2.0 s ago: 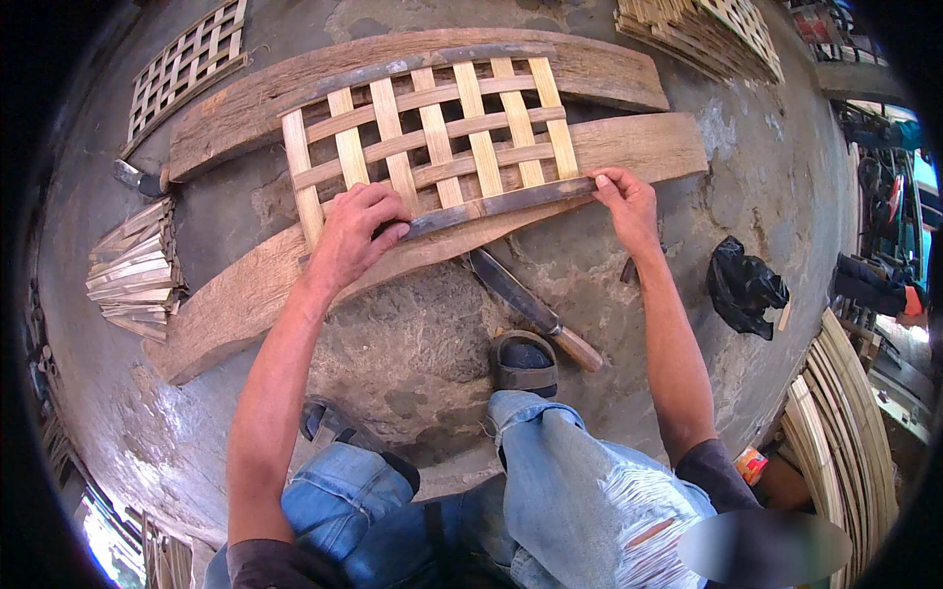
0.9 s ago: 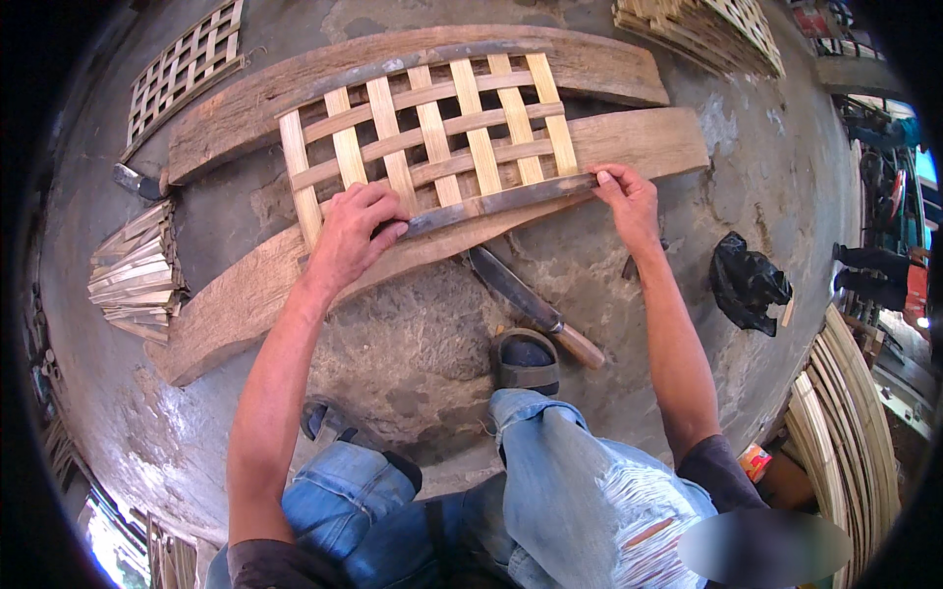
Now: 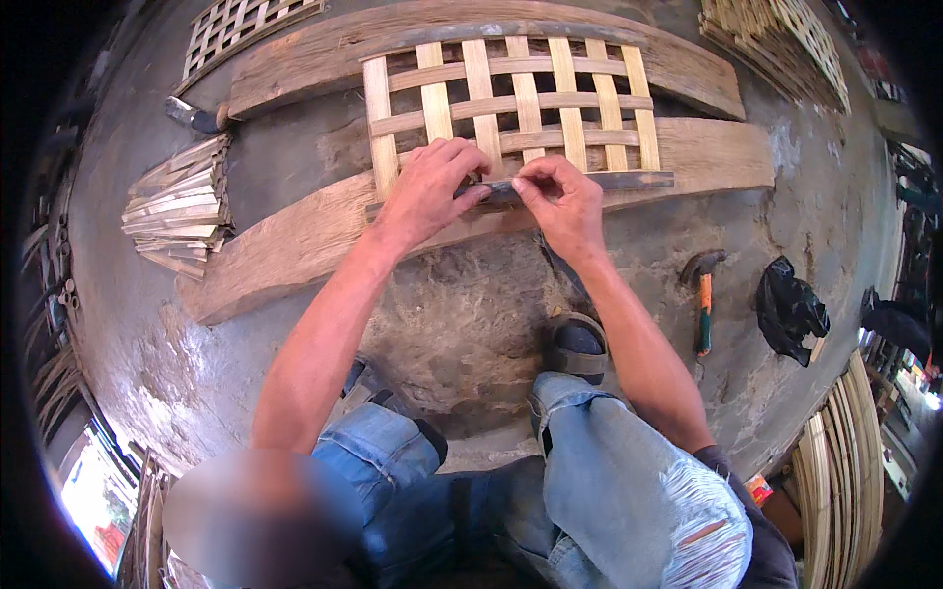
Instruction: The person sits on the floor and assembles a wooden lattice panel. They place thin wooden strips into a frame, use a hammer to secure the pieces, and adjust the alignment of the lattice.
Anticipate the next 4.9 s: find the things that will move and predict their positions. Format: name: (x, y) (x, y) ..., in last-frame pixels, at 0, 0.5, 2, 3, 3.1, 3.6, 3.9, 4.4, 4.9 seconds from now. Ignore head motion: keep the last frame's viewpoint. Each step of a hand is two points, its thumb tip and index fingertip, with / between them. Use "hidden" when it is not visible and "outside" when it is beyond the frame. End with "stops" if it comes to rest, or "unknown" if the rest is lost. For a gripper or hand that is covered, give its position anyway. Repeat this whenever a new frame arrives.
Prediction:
left hand: (481, 191)/(482, 172) (425, 174)/(421, 162) (493, 197)/(500, 169) (486, 200)/(491, 166) (483, 198)/(488, 166) stops
right hand: (516, 181)/(523, 170) (517, 179)/(520, 171) (515, 192)/(510, 179) (512, 192)/(513, 180) (511, 191)/(512, 179) (510, 187)/(511, 176) (510, 187)/(510, 173) (510, 190)/(509, 175) (627, 207)/(634, 195)

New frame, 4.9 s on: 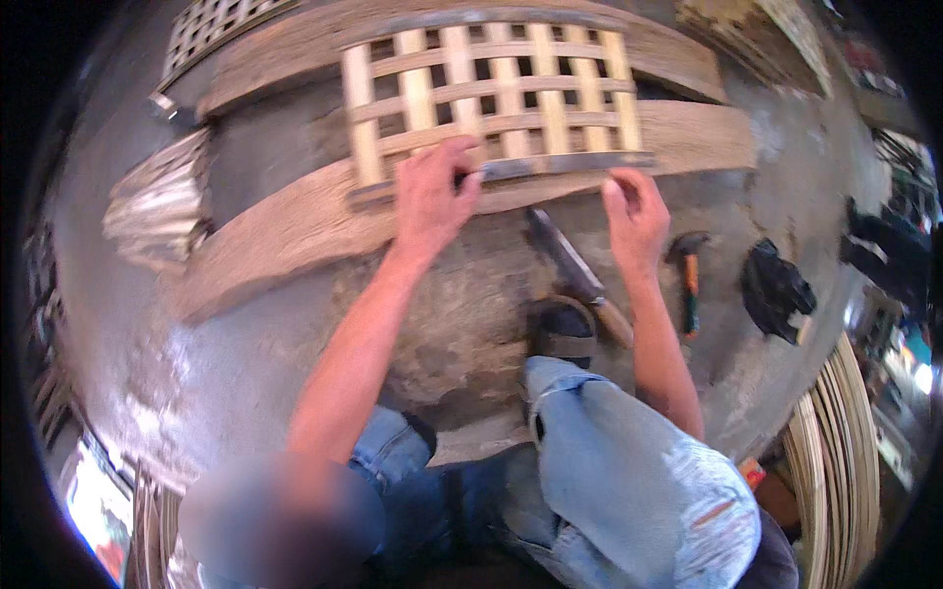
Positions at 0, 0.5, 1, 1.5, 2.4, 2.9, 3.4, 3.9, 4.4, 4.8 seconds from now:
claw hammer with orange and green handle: (690, 274) (691, 260) (537, 205) (527, 202) (555, 164) (549, 142) (546, 143) (546, 163) (528, 196) (545, 193)
right hand: (605, 187)/(612, 175) (688, 274)/(694, 269) (537, 217)/(542, 218) (530, 218)/(535, 216) (521, 185)/(547, 169) (514, 168)/(545, 157) (514, 171)/(547, 159) (536, 182)/(548, 181) (533, 212)/(543, 198) (533, 210)/(543, 191)

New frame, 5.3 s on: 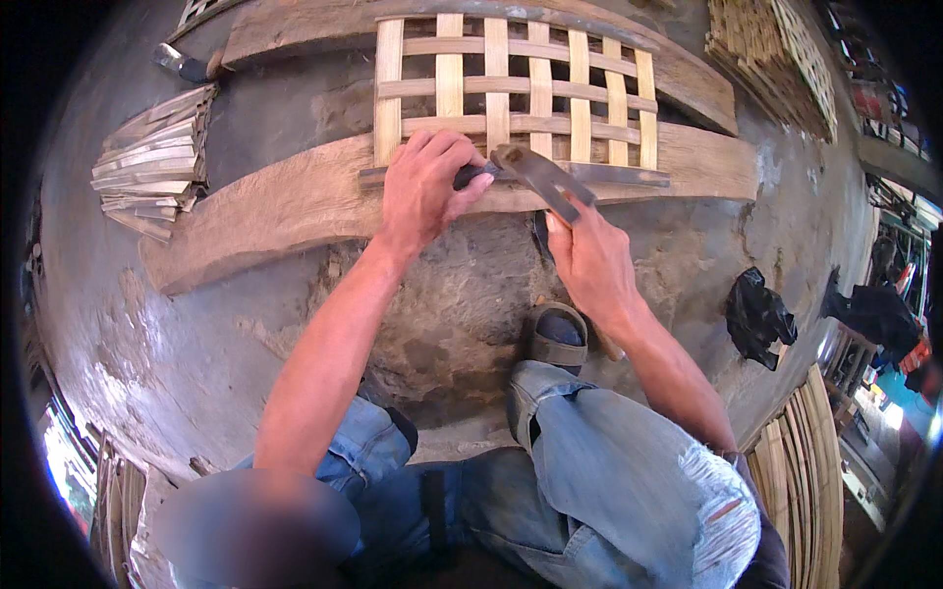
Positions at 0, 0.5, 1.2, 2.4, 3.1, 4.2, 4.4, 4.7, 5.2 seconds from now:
claw hammer with orange and green handle: (560, 206) (576, 204) (593, 222) (552, 217) (648, 251) (692, 290) stops
dark bamboo edge strip: (514, 172) (511, 173) (519, 169) (520, 173) (534, 169) (557, 171) stops
left hand: (480, 180)/(471, 163) (480, 180)/(473, 165) (474, 180)/(468, 164) (478, 177)/(469, 164) (455, 166)/(450, 153) (571, 115)/(568, 106) (608, 140)/(609, 132) (578, 162)/(584, 146) (584, 164)/(591, 148)
right hand: (548, 220)/(560, 202) (560, 219)/(573, 207) (549, 227)/(556, 202) (532, 218)/(547, 212) (620, 258)/(626, 243) (734, 331)/(737, 320) (737, 330)/(743, 315) (725, 320)/(735, 308) (737, 332)/(744, 320)

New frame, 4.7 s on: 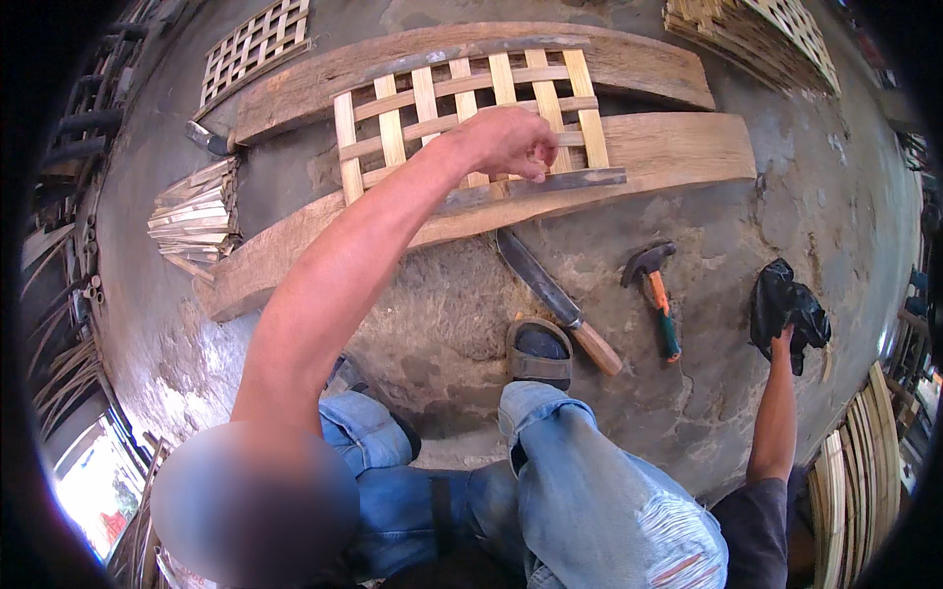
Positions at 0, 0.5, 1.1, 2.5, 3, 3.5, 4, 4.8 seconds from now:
left hand: (537, 178)/(543, 160) (544, 178)/(549, 161) (502, 154)/(501, 144) (513, 197)/(510, 180) (510, 195)/(508, 178) (455, 164)/(453, 145) (517, 192)/(519, 164) (521, 192)/(523, 156)
right hand: (769, 327)/(779, 313) (779, 339)/(787, 325) (751, 308)/(751, 295) (538, 179)/(537, 169) (537, 186)/(534, 177) stops

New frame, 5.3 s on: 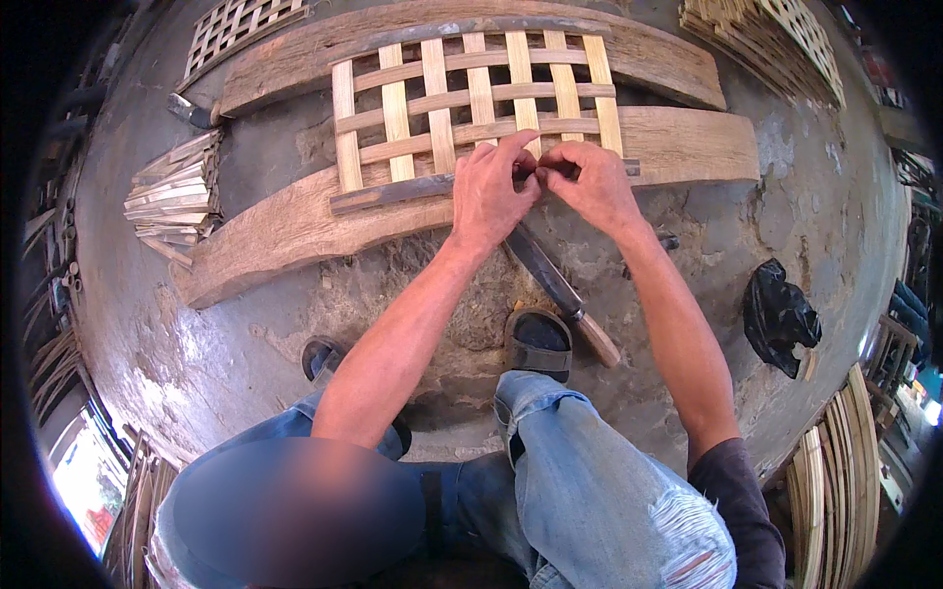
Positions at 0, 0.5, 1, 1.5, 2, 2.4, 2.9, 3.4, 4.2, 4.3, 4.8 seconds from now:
claw hammer with orange and green handle: (666, 244) (666, 244) (658, 276) (579, 213) (586, 220) (611, 181) (584, 214) (585, 199) (684, 166) (671, 162) (664, 169)
left hand: (527, 179)/(532, 135) (526, 179)/(525, 142) (526, 177)/(524, 145) (525, 178)/(524, 144) (526, 179)/(524, 145) (521, 178)/(518, 136) (505, 180)/(498, 167) stops
right hand: (545, 176)/(545, 162) (626, 187)/(633, 176) (651, 294)/(663, 281) (575, 228)/(575, 226) (575, 230)/(577, 230) (594, 197)/(591, 199) (574, 228)/(581, 216) (576, 215)/(586, 213) (643, 166)/(661, 177) (638, 164)/(653, 174) (630, 171)/(652, 182)

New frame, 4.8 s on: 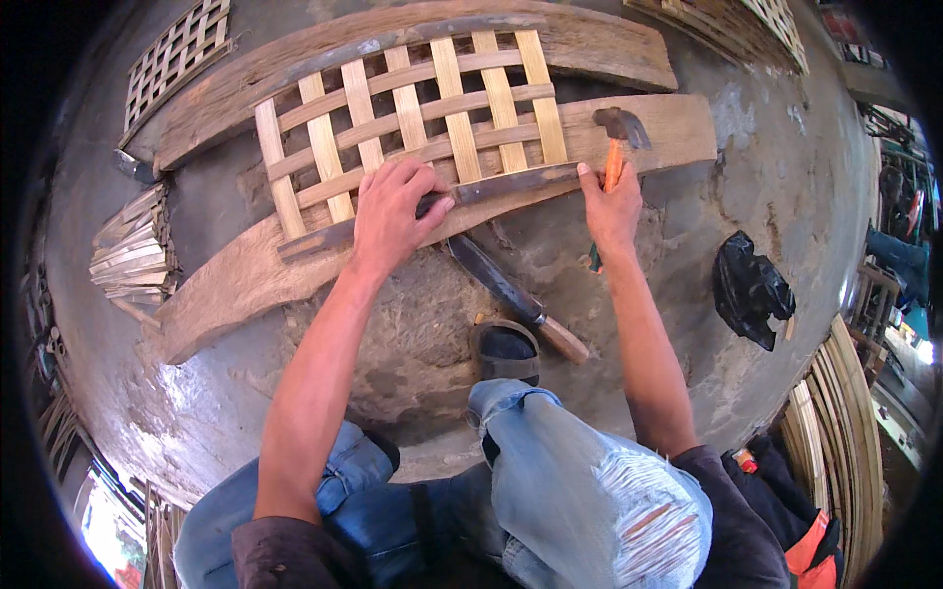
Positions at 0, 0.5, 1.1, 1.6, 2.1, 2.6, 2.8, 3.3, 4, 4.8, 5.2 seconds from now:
claw hammer with orange and green handle: (614, 163) (635, 165) (529, 221) (522, 224) (528, 226) (523, 205) (516, 208) (512, 221) (525, 225) (603, 267) (608, 277)
left hand: (446, 204)/(437, 190) (446, 199)/(437, 186) (448, 198)/(438, 185) (453, 199)/(442, 186) (449, 198)/(440, 185) (443, 199)/(436, 183) (441, 199)/(433, 185) (443, 200)/(435, 187) (443, 200)/(434, 187) (431, 199)/(423, 184) (418, 199)/(410, 184)
right hand: (580, 166)/(604, 173) (604, 168)/(615, 175) (521, 237)/(530, 233) (522, 243)/(532, 227) (515, 239)/(531, 234) (513, 225)/(532, 218) (513, 222)/(532, 222) (508, 233)/(527, 230) (510, 236)/(527, 234) (594, 279)/(607, 266) (716, 285)/(722, 283)

